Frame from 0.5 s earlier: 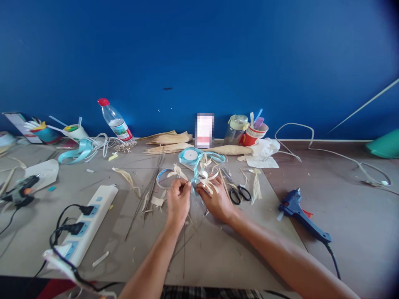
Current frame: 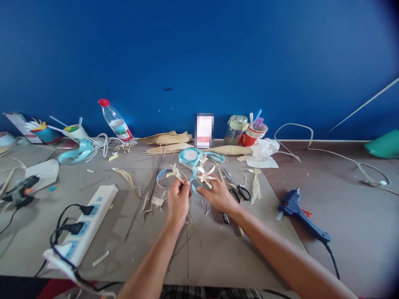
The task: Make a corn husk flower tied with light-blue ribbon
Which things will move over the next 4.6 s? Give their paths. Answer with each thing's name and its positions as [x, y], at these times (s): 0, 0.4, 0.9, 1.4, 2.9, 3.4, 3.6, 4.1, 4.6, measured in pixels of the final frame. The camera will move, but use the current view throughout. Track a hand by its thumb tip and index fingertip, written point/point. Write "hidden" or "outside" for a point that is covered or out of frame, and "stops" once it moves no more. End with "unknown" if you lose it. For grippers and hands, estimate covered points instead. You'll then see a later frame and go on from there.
corn husk flowers on wire stems: [199, 176] [203, 178] [205, 175] [206, 174] [202, 173] [202, 173] [202, 172] [207, 173] [209, 172]
light-blue ribbon: [194, 180] [193, 175] [194, 175] [196, 179] [193, 175] [193, 178] [194, 179] [198, 181] [202, 181]
left hand: [190, 182]/[190, 187] [195, 183]/[196, 191] [199, 184]/[193, 182] [198, 183]/[197, 184] [193, 180]/[193, 182] [191, 180]/[191, 181] [193, 180]/[192, 181] [197, 180]/[196, 182] [200, 181]/[198, 182]
right hand: [197, 186]/[197, 183] [199, 180]/[198, 180] [200, 180]/[199, 179] [201, 178]/[199, 178] [198, 188]/[197, 192] [199, 195]/[196, 195] [199, 186]/[195, 183] [201, 179]/[199, 182] [204, 176]/[203, 182]

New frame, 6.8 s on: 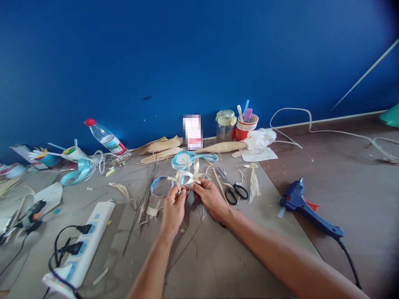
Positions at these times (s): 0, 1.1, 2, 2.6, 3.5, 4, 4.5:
corn husk flowers on wire stems: [190, 179] [193, 180] [191, 180] [184, 183] stops
light-blue ribbon: [186, 180] [185, 188] [185, 189] [185, 194] [183, 199] stops
left hand: [185, 190]/[188, 191] [184, 188]/[183, 187] [185, 190]/[184, 191] [182, 190]/[183, 192] [180, 188]/[178, 192] [178, 188]/[177, 194] [183, 188]/[182, 189]
right hand: [190, 183]/[193, 189] [189, 186]/[192, 190] [189, 188]/[192, 190] [188, 188]/[192, 192] [188, 192]/[190, 197] [189, 186]/[190, 195] [191, 191]/[193, 190]

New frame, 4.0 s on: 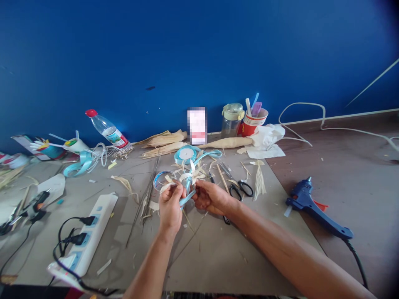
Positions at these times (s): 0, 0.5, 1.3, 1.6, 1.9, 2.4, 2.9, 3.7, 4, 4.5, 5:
corn husk flowers on wire stems: [188, 177] [187, 177] [179, 182] [178, 184] [180, 182] [184, 182] [184, 180] [183, 181] [183, 181] [184, 180] [186, 177]
left hand: [183, 184]/[181, 190] [188, 184]/[186, 185] [186, 184]/[185, 188] [186, 184]/[186, 187] [185, 184]/[186, 184] [185, 186]/[187, 184] [184, 184]/[186, 183] [182, 184]/[184, 183] [182, 185]/[184, 184] [183, 185]/[185, 183] [184, 184]/[188, 184]
right hand: [194, 182]/[195, 191] [196, 187]/[198, 186] [193, 190]/[193, 184] stops

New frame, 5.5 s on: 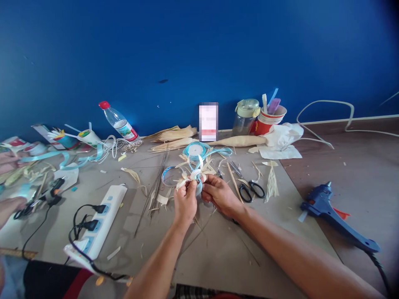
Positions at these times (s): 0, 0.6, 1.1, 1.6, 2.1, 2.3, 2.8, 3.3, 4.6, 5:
corn husk flowers on wire stems: [195, 175] [193, 176] [191, 174] [193, 178] [203, 177] [202, 175] stops
right hand: [200, 185]/[203, 184] [202, 181]/[203, 183] [202, 181]/[203, 185] [203, 181]/[206, 183] [206, 176]/[208, 181] [205, 177]/[207, 182] [205, 178]/[209, 184] [204, 179]/[207, 184] [204, 182]/[203, 182] [202, 185]/[202, 177]

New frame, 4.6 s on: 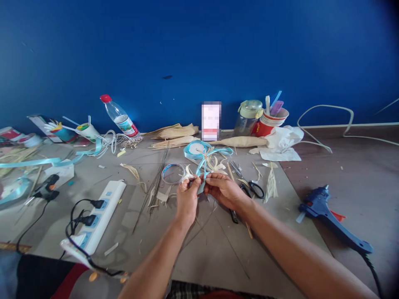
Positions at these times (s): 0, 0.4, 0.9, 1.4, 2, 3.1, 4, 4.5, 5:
corn husk flowers on wire stems: [204, 171] [205, 171] [210, 167] [219, 163] [217, 165] [207, 171] [192, 170] stops
light-blue ribbon: [202, 180] [204, 175] [203, 172] [204, 179] [200, 175] [193, 176] [185, 177] stops
left hand: [201, 178]/[200, 181] [202, 179]/[202, 181] [207, 184]/[200, 177] [197, 181]/[197, 179] [213, 182]/[213, 181] [205, 180]/[201, 188] [199, 181]/[194, 190] [200, 183]/[193, 194] [199, 183]/[193, 195]
right hand: [206, 181]/[206, 180] [205, 183]/[204, 176] [209, 179]/[209, 172] [215, 172]/[214, 166] [213, 174]/[213, 165] [204, 181]/[204, 174] [198, 169]/[194, 170] [193, 168]/[195, 171] [195, 167]/[198, 170]

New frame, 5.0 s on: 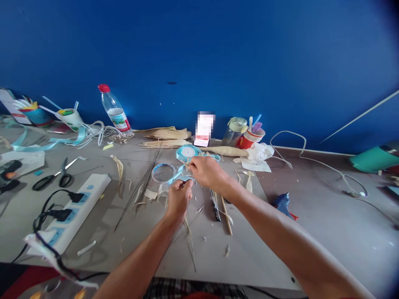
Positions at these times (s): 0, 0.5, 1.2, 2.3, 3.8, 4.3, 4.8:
right hand: [191, 165]/[192, 168] [193, 164]/[192, 170] [195, 170]/[193, 173] [189, 173]/[188, 176] [192, 171]/[193, 177] [195, 175]/[195, 182] [190, 175]/[194, 181]

